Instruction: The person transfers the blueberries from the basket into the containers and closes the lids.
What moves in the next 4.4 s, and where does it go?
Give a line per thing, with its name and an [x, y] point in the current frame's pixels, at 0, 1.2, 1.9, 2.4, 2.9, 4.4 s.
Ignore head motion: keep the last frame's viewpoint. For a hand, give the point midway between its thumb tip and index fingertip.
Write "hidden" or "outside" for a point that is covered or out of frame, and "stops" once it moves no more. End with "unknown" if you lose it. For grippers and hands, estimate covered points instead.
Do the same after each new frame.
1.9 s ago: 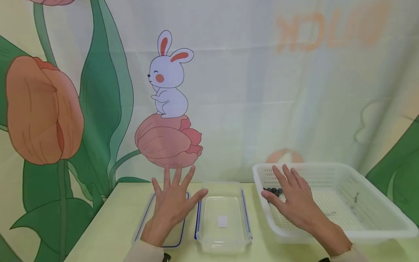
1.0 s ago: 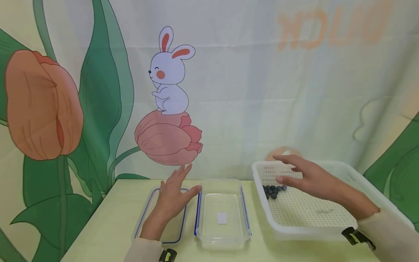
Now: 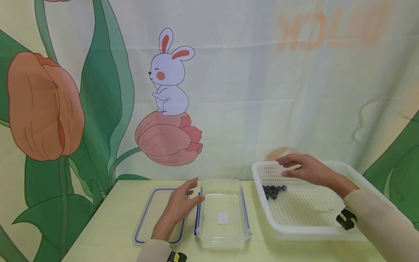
blueberry: [284, 188] [284, 188] [284, 188] [284, 188] [278, 172] [245, 179]
right hand: [273, 165] [278, 173] [279, 183] [279, 184] [273, 169] [243, 177]

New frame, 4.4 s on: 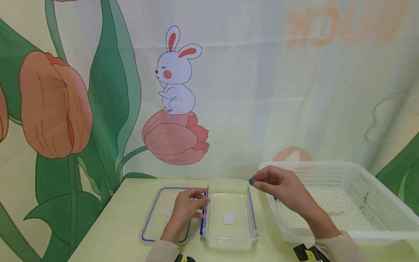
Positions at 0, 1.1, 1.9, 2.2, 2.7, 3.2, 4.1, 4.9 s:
blueberry: [252, 181] [217, 221] [213, 235] [218, 240] stops
right hand: [250, 178] [217, 215] [213, 222] [219, 211] [243, 180] [259, 164] [272, 166] [276, 183]

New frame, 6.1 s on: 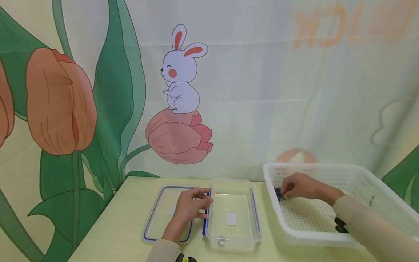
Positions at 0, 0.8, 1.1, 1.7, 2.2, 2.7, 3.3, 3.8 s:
blueberry: [283, 196] [280, 171] [274, 173] [262, 184] [248, 196] [231, 214] [222, 231] [221, 235]
right hand: [277, 191] [276, 169] [272, 172] [260, 181] [247, 192] [230, 208] [221, 224] [221, 223]

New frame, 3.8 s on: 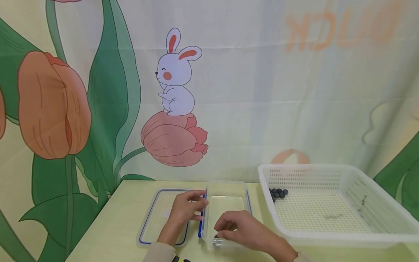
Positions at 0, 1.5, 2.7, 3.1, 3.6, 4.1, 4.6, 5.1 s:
blueberry: [217, 237] [210, 222] stops
blueberry: [285, 191] [285, 191] [285, 191] [285, 191] [285, 191] [286, 191] [286, 190] [281, 174]
right hand: [217, 225] [251, 177] [274, 174] [278, 180] [279, 185] [281, 188] [281, 187] [275, 172]

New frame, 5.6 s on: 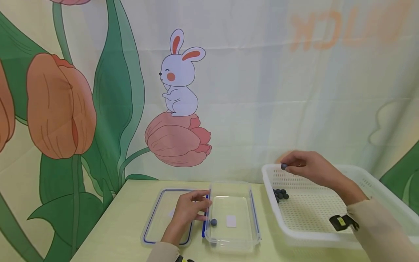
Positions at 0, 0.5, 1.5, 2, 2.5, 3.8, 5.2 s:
blueberry: [284, 166] [279, 169] [249, 197] [231, 217] [224, 233] [231, 242] [231, 242]
right hand: [276, 165] [273, 167] [246, 193] [229, 212] [222, 225] [229, 210] [264, 169]

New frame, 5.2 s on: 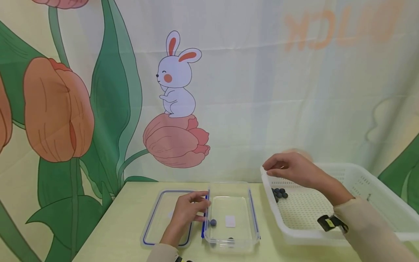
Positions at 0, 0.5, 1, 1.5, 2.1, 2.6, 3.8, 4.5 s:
blueberry: [285, 196] [285, 196] [285, 196] [285, 196] [285, 196] [287, 197] [276, 168] [264, 175]
right hand: [262, 169] [268, 169] [273, 174] [278, 182] [279, 188] [281, 191] [272, 164] [262, 171]

